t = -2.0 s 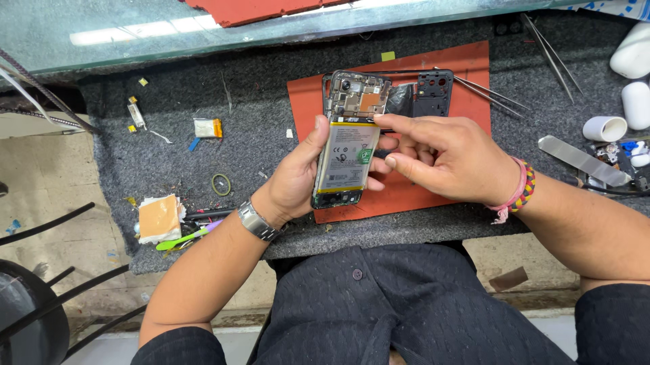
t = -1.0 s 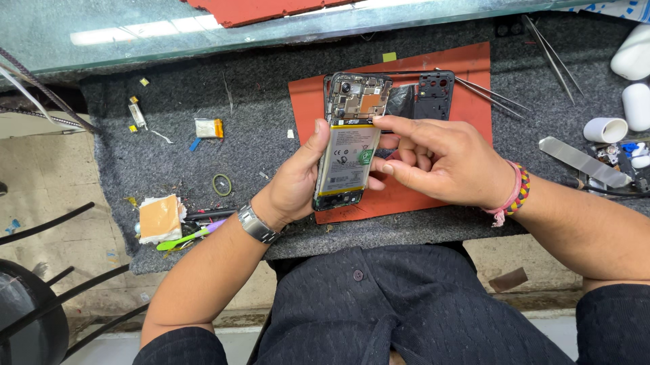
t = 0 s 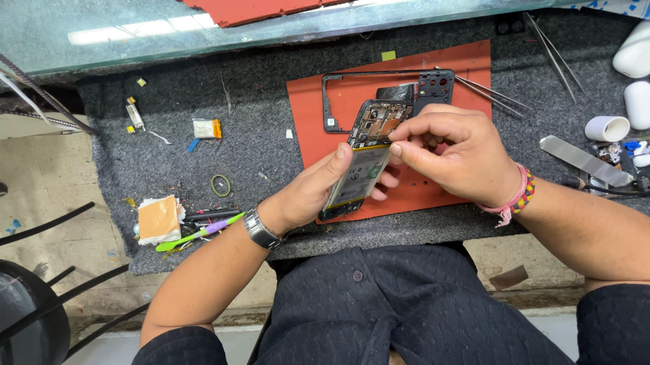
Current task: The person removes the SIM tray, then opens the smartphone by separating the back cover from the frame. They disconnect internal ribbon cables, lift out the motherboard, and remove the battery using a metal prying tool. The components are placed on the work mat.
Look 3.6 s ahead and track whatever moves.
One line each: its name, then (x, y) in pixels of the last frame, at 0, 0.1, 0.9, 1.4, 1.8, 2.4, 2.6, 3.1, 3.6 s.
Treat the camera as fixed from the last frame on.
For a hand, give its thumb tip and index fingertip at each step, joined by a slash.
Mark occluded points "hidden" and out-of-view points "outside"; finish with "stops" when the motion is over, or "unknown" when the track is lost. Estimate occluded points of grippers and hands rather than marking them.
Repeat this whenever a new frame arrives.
left hand: (343, 145)/(395, 153) (344, 145)/(395, 154) (335, 140)/(390, 147) (344, 150)/(390, 159) (334, 146)/(389, 151) (338, 155)/(390, 151) (345, 163)/(391, 148) (347, 161)/(392, 151) (343, 156)/(390, 142)

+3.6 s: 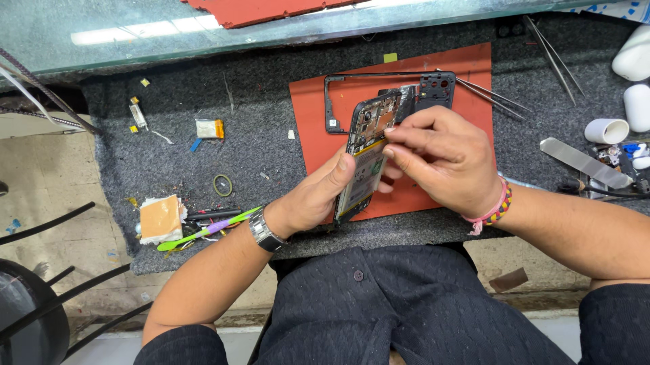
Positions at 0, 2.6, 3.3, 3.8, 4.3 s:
left hand: (345, 156)/(391, 143) (344, 134)/(396, 138) (335, 136)/(395, 151) (339, 136)/(396, 158) (349, 144)/(398, 160)

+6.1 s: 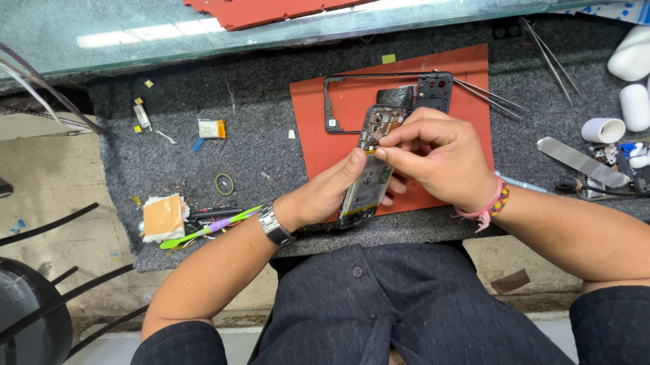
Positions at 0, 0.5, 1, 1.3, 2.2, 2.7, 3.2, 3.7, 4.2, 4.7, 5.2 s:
opened smartphone with battery: (371, 168) (370, 170) (364, 154) (364, 155) (365, 156) (364, 157) (366, 164) (355, 155) (346, 183) (349, 172) (351, 166)
phone motherboard: (382, 124) (382, 125) (375, 111) (375, 111) (376, 111) (373, 112) (378, 121) (370, 113) (382, 152) stops
black plastic phone frame: (391, 98) (391, 98) (391, 98) (391, 98) (391, 98) (391, 98) (391, 98) (391, 98) (384, 98) (410, 62) (420, 70)
left hand: (356, 150)/(398, 160) (356, 150)/(399, 161) (339, 133)/(395, 150) (339, 135)/(394, 154) (342, 136)/(395, 149) (340, 141)/(393, 154) (350, 151)/(393, 153) (336, 130)/(375, 145) (356, 159)/(366, 156) (354, 153)/(355, 132) (360, 197)/(364, 126)
right hand: (384, 156)/(383, 145) (383, 156)/(387, 150) (388, 148)/(388, 135) (387, 148)/(384, 134) (386, 145)/(385, 132) (384, 147)/(382, 133) (385, 153)/(385, 142) (405, 129)/(409, 110) (417, 132)/(408, 79) (452, 106)/(465, 62) (457, 103)/(468, 53)

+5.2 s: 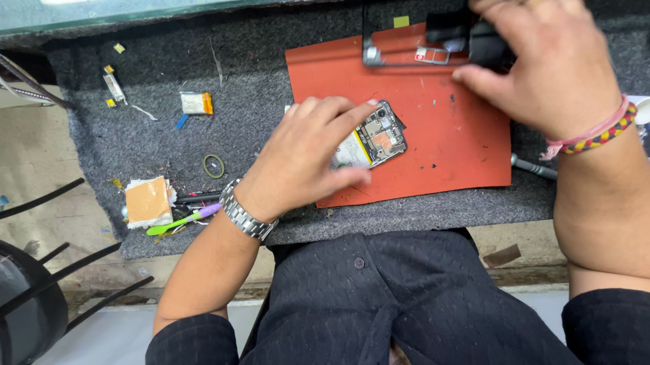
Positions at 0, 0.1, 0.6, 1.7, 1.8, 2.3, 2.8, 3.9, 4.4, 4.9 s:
opened smartphone with battery: (353, 147) (356, 151) (359, 144) (358, 131) (358, 130) (359, 133) (357, 134) (356, 130) (346, 119) (341, 112)
phone motherboard: (383, 133) (383, 134) (390, 130) (387, 128) (387, 128) (387, 128) (387, 128) (387, 128) (377, 111) (371, 102)
black plastic phone frame: (437, 36) (443, 23) (438, 27) (445, 27) stops
metal tweezers: (504, 63) (504, 63) (504, 63) (504, 63) (504, 63) (504, 63) (504, 63) (504, 63) (491, 66) (466, 111)
left hand: (362, 180)/(369, 102) (357, 193)/(373, 98) (356, 176)/(390, 116) (365, 176)/(375, 141) (364, 175)/(379, 139) (365, 176)/(388, 143) (366, 177)/(376, 151) (363, 174)/(374, 147) (355, 159)/(364, 130) (352, 152)/(359, 122)
right hand: (472, 76)/(489, 17) (482, 68)/(506, 20) (463, 74)/(477, 39) (418, 142)/(409, 121) (419, 143)/(407, 122) (416, 145)/(406, 123) (409, 150)/(400, 129) (559, 49)/(586, 27) (505, 97)/(519, 70) (479, 140)/(474, 116)

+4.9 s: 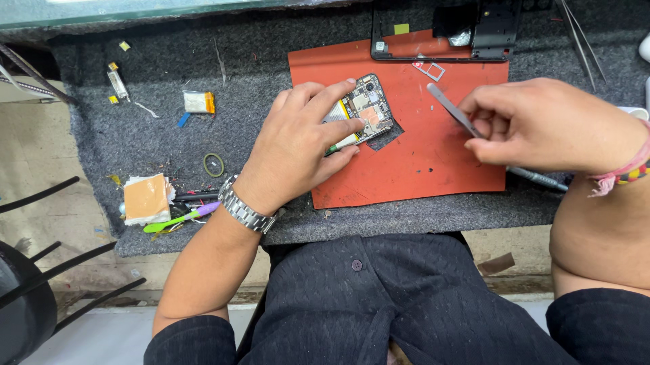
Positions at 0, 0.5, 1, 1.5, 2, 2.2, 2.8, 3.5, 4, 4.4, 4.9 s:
opened smartphone with battery: (340, 116) (340, 117) (340, 118) (340, 118) (341, 118) (340, 117) (340, 117) (346, 128) (350, 128) (352, 130) (344, 131)
metal tweezers: (462, 118) (495, 103) (464, 107) (458, 109) (463, 90) (459, 92) (458, 97) (456, 98) (460, 99) (478, 95) (485, 79)
left hand: (350, 155)/(358, 126) (351, 157)/(361, 126) (351, 158)/(361, 126) (351, 158)/(361, 126) (351, 160)/(362, 127) (352, 160)/(362, 128) (352, 161)/(361, 129) (368, 164)/(360, 123) (377, 144)/(365, 98) (377, 145)/(373, 90) (365, 130)/(368, 87)
right hand: (475, 147)/(470, 123) (431, 117)/(446, 102) (413, 116)/(421, 102) (408, 115)/(416, 103) (417, 105)/(430, 89) (413, 105)/(425, 91) (411, 108)/(423, 102) (412, 110)/(424, 102) (411, 109)/(425, 102) (424, 103)/(439, 100) (454, 76)/(442, 80)

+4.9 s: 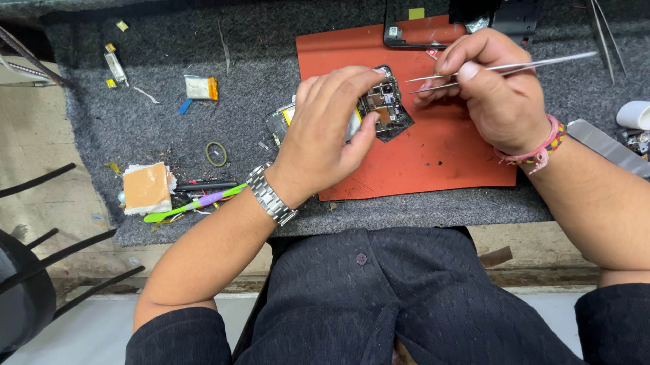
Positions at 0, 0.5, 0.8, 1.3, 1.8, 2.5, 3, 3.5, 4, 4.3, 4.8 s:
opened smartphone with battery: (352, 122) (338, 116) stops
phone motherboard: (382, 105) (374, 108) (373, 106) (373, 106) (373, 107) (369, 104) (370, 106) (366, 108) (367, 117) stops
metal tweezers: (503, 69) (476, 95) (435, 144) (422, 157) (423, 138) (430, 147) (427, 141) (431, 122) (420, 116) stops
left hand: (373, 121)/(378, 75) (364, 112)/(363, 71) (363, 109)/(361, 69) (365, 110)/(363, 71) (367, 112)/(365, 76) (362, 113)/(361, 73) (364, 113)/(362, 76) (355, 114)/(360, 69) (354, 128)/(369, 92) (353, 128)/(372, 95) (351, 125)/(362, 94)
right hand: (467, 66)/(453, 70) (439, 94)/(437, 116) (410, 146)/(403, 131) (401, 154)/(398, 133) (404, 145)/(404, 137) (410, 147)/(394, 124) (402, 144)/(397, 126) (404, 131)/(408, 123) (392, 123)/(393, 116) (389, 120)/(391, 121) (390, 126)/(395, 126)

